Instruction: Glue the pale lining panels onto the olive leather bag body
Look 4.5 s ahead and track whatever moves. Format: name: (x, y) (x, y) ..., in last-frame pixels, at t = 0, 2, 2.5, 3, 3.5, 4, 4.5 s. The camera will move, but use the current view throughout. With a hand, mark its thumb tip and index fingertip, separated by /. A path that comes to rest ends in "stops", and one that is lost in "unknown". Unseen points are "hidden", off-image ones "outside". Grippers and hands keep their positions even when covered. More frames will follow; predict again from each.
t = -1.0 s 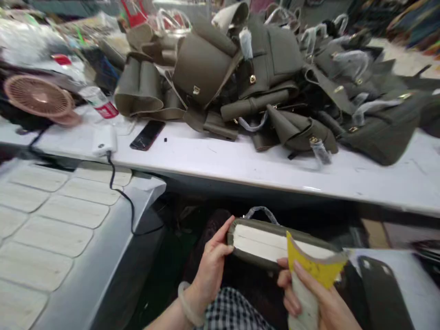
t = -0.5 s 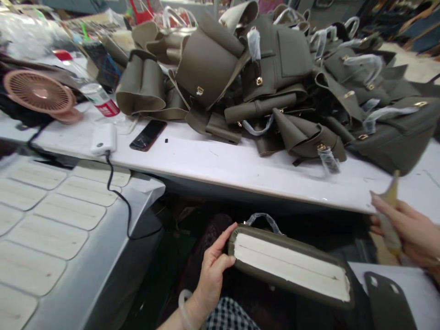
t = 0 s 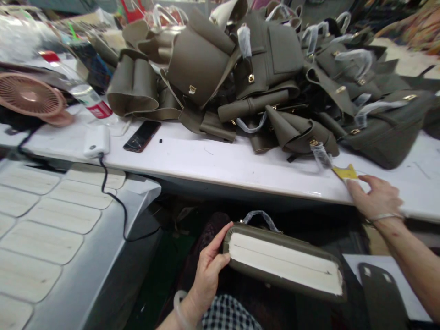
yellow glue applicator: (348, 176) (358, 185) stops
olive leather bag with pale base: (285, 262) (276, 266) (277, 273) (284, 267) stops
olive base panel with metal feet: (384, 299) (384, 299) outside outside outside outside outside
left hand: (230, 254)/(231, 226) (240, 229)/(242, 224) (235, 222)/(242, 222) (223, 216)/(230, 219) (242, 234)/(256, 238) (234, 285)/(231, 278) (248, 281)/(241, 273)
right hand: (350, 182)/(360, 178) (327, 256)/(317, 245) outside outside outside outside/(342, 310) outside/(364, 319)

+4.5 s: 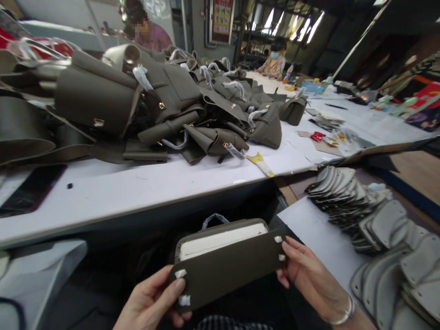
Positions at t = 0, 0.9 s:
olive base panel with metal feet: (229, 270) (225, 236)
left hand: (189, 276)/(189, 276) (183, 250)/(175, 267)
right hand: (280, 246)/(276, 249) (266, 226)/(272, 238)

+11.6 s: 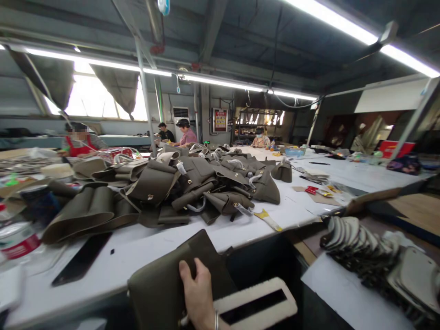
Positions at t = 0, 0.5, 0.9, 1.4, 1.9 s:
olive leather bag with pale base: (175, 289) outside outside outside outside
olive base panel with metal feet: (136, 304) outside outside outside outside
right hand: (183, 262)/(182, 264) outside outside outside outside

